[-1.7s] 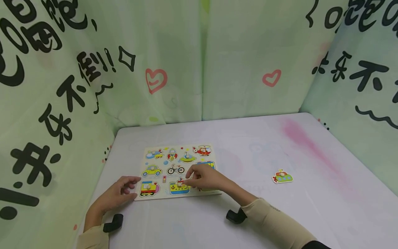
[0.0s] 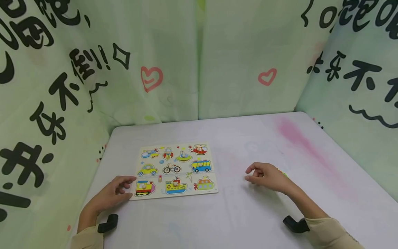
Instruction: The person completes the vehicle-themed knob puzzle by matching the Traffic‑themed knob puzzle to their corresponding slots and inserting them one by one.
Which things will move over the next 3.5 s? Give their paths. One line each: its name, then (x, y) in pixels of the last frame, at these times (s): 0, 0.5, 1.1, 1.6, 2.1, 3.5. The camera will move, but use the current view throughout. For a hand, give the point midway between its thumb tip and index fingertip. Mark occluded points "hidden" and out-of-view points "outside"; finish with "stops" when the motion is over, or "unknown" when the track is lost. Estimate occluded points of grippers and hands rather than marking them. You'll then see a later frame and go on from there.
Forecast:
green submarine puzzle piece: hidden hidden (278, 176) (278, 176) (265, 173) (204, 185)
right hand: (251, 175) (272, 173) (278, 172) (278, 173) (267, 170) (210, 182)

